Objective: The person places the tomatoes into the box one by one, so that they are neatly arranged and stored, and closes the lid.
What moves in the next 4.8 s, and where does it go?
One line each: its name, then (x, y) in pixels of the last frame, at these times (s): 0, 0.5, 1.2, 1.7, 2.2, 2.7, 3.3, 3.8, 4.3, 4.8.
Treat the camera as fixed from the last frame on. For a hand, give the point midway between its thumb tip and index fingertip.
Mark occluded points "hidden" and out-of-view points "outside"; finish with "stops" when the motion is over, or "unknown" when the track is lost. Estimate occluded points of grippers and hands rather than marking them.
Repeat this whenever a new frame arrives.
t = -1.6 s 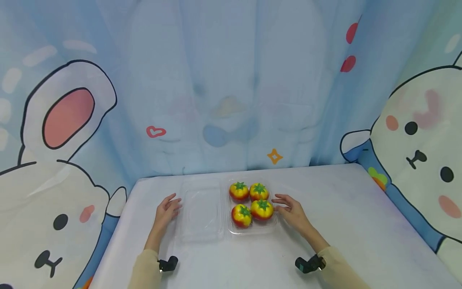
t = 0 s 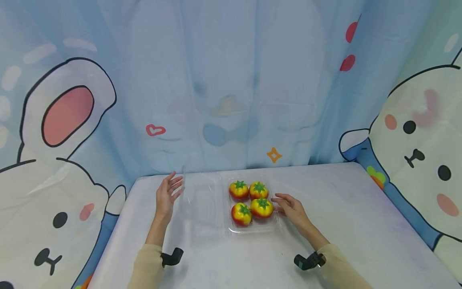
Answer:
clear plastic clamshell box lid: (201, 205) (205, 200) (218, 194) (229, 193) (238, 193) (243, 194) (249, 196) (251, 199) stops
left hand: (187, 173) (195, 171) (218, 176) (225, 181) (231, 184) (236, 185) (244, 187) (247, 189) stops
right hand: (288, 194) (288, 195) (289, 198) (289, 201) (291, 203) (293, 203) (297, 200) (295, 189) (289, 171) (280, 167)

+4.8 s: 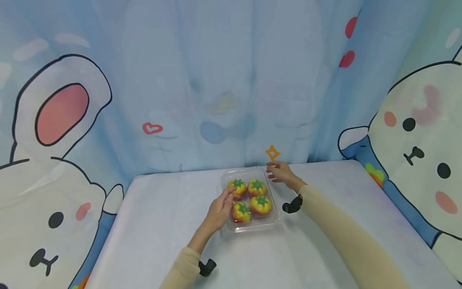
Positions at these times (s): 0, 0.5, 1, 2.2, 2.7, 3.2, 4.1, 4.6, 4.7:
right hand: (278, 165) (277, 168) (277, 169) (277, 168) (278, 169) (279, 172) (282, 182) (285, 192) (286, 194)

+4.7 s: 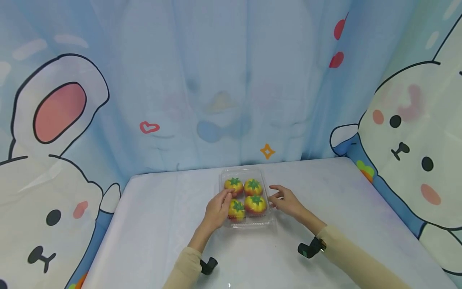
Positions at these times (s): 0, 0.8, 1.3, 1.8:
right hand: (280, 190) (283, 205) stops

